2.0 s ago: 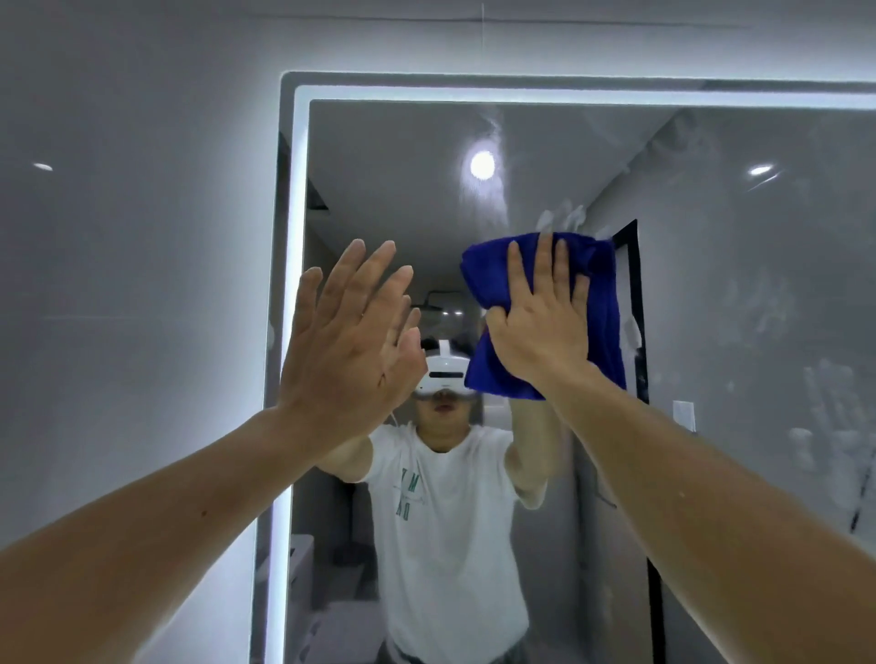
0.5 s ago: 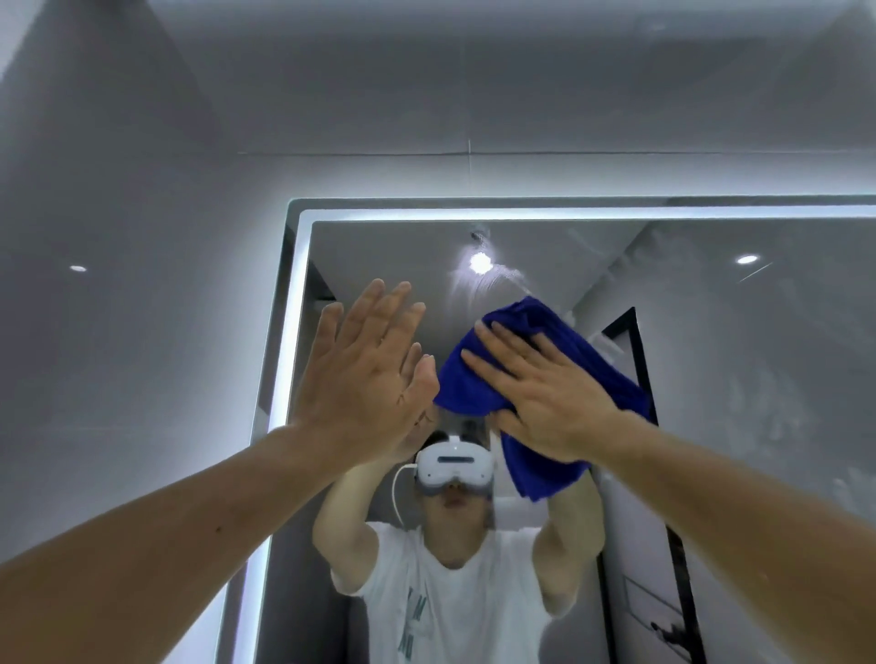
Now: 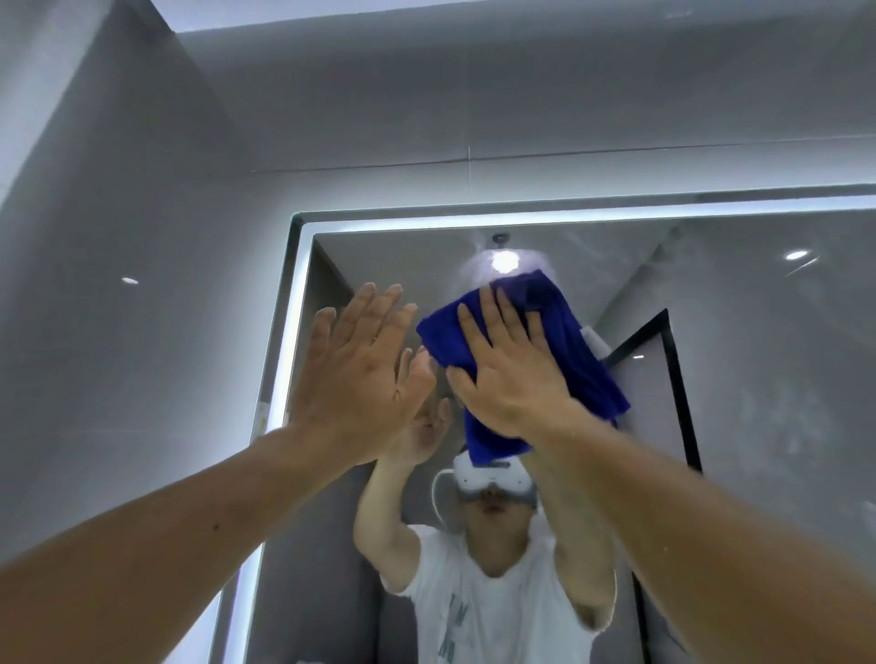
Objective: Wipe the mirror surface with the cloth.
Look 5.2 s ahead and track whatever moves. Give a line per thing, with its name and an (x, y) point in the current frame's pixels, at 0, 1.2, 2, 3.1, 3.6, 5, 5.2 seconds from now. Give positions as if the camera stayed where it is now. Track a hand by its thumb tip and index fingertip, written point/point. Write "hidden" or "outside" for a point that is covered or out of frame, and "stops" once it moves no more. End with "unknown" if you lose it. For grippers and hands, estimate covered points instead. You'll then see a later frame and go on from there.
blue cloth: (521, 363) (505, 337) (487, 367) (515, 550) outside outside outside
left hand: (420, 349)/(412, 295) (388, 298)/(384, 256) (385, 325)/(382, 282) (415, 460)/(407, 407) (422, 530)/(409, 458) outside/(446, 602) outside/(462, 591)
right hand: (453, 359)/(466, 299) (445, 345)/(436, 294) (423, 383)/(410, 333) (444, 569)/(429, 499) outside outside outside/(549, 637)

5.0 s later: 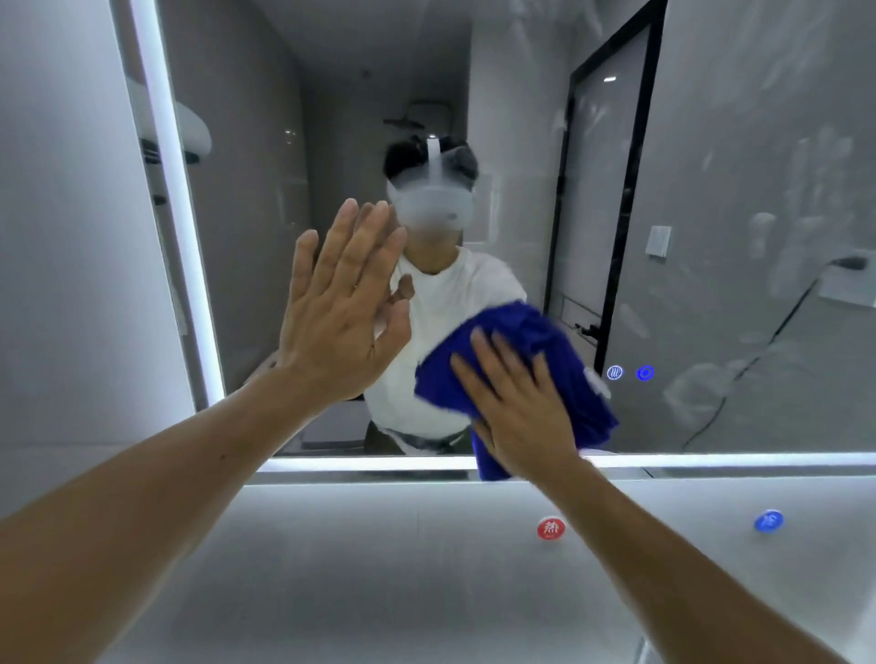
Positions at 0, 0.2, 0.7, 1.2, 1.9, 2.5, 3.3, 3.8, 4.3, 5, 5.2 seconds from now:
blue cloth: (515, 386) (522, 323) (562, 460) (527, 484) (536, 449) (523, 296) (567, 114) (563, 231) (519, 88) outside (496, 66)
left hand: (398, 291)/(394, 224) (416, 284)/(410, 215) (445, 291)/(443, 225) (462, 295)/(460, 229) (474, 322)/(473, 257) (463, 257)/(453, 184) (410, 128)/(394, 35) (426, 104)/(421, 7) outside outside outside
right hand: (474, 402)/(460, 348) (471, 317)/(486, 259) (525, 471)/(521, 420) (496, 508)/(477, 460) (500, 469)/(488, 420) (468, 286)/(496, 224) (502, 73)/(560, 4) (505, 238)/(501, 170) (441, 66)/outside outside (412, 82)/outside

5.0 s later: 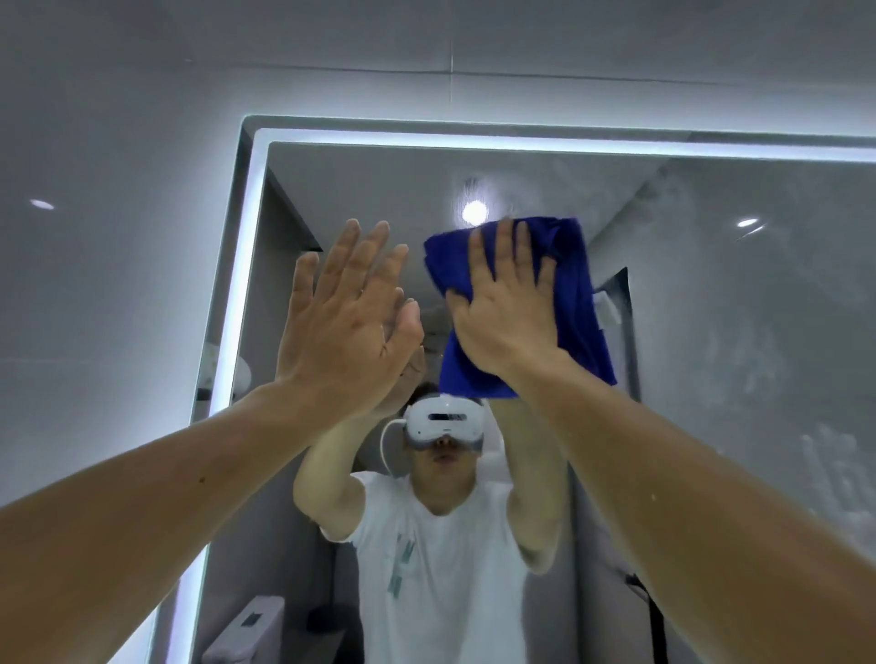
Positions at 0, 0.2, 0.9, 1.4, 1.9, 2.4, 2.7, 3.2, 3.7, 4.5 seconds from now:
blue cloth: (517, 305) (508, 382) (553, 269) (577, 380) (582, 384) (579, 255) (548, 200) (601, 196) (489, 209) (523, 295)
left hand: (405, 300)/(397, 244) (403, 300)/(392, 244) (410, 274)/(402, 218) (439, 292)/(431, 233) (482, 287)/(462, 227) (493, 250)/(480, 190) (440, 221)/(430, 166) (435, 208)/(426, 155) (427, 204)/(415, 151) (410, 293)/(403, 237)
right hand: (454, 285)/(479, 229) (437, 394)/(430, 331) (481, 240)/(531, 195) (511, 396)/(498, 335) (517, 445)/(509, 356) (525, 248)/(532, 207) (495, 186)/(507, 148) (554, 180)/(557, 147) (435, 224)/(418, 186) (468, 311)/(459, 261)

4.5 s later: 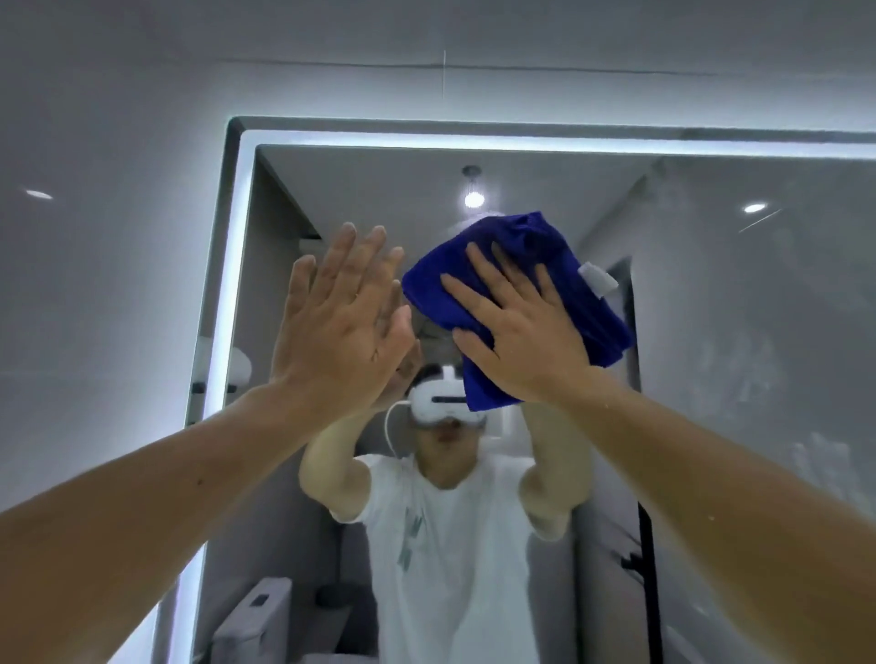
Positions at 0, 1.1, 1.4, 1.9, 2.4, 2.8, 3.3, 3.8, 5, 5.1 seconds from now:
blue cloth: (515, 304) (459, 347) (375, 423) (476, 647) (542, 613) (612, 590) (772, 598) (710, 566) (675, 410) (651, 451)
left hand: (398, 307)/(391, 248) (301, 391)/(296, 331) (268, 407)/(265, 350) (331, 489)/(324, 419) (469, 523)/(458, 442) (548, 510)/(532, 428) (626, 525)/(609, 445) (615, 507)/(595, 431) (552, 431)/(537, 360) (555, 429)/(540, 358)
right hand: (459, 320)/(450, 268) (403, 342)/(416, 287) (312, 447)/(301, 392) outside/(401, 649) (480, 639)/(465, 572) (566, 615)/(540, 562) (717, 599)/(711, 542) (657, 576)/(641, 519) (622, 409)/(627, 353) (600, 461)/(594, 401)

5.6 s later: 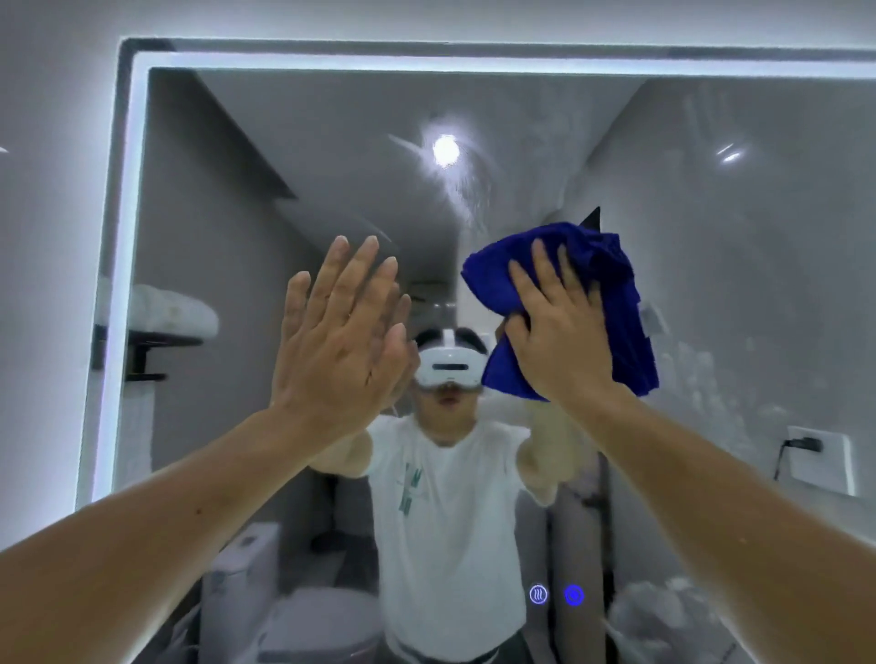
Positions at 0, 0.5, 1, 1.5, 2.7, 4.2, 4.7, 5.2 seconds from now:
blue cloth: (563, 311) (550, 408) (491, 284) (563, 298) (518, 167) (553, 119) (453, 170) (511, 121)
left hand: (392, 322)/(382, 260) (407, 302)/(402, 240) (402, 242)/(393, 181) (372, 214)/(369, 148) (411, 152)/(397, 94) (380, 130)/(372, 67) (381, 127)/(370, 72) (341, 130)/(331, 68)
right hand: (515, 314)/(516, 266) (520, 438)/(488, 392) (443, 290)/(438, 244) (523, 316)/(505, 266) (468, 163)/(465, 112) (509, 98)/(514, 52) (408, 186)/(373, 153) (457, 109)/(460, 60)

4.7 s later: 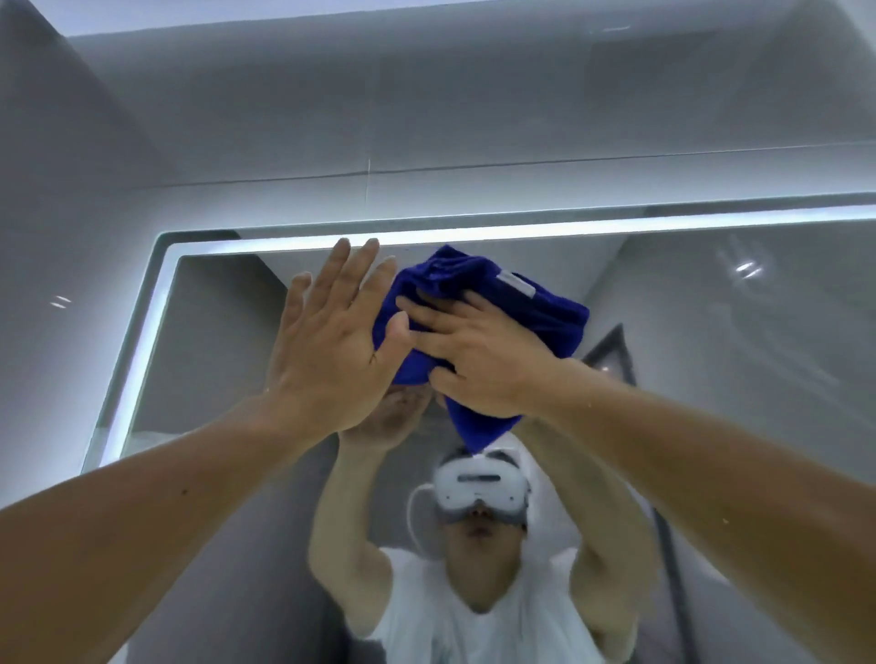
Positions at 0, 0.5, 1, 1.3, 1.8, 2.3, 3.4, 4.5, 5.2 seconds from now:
blue cloth: (478, 338) (533, 281) (482, 567) (581, 628) (494, 648) outside outside outside outside
left hand: (399, 312)/(387, 255) (354, 325)/(348, 258) (384, 438)/(375, 363) (345, 501)/(343, 410) (361, 609)/(355, 510) outside/(343, 633) outside outside outside
right hand: (428, 359)/(391, 324) (476, 274)/(477, 229) (433, 632)/(391, 565) outside/(484, 624) outside/(411, 581) outside outside outside outside

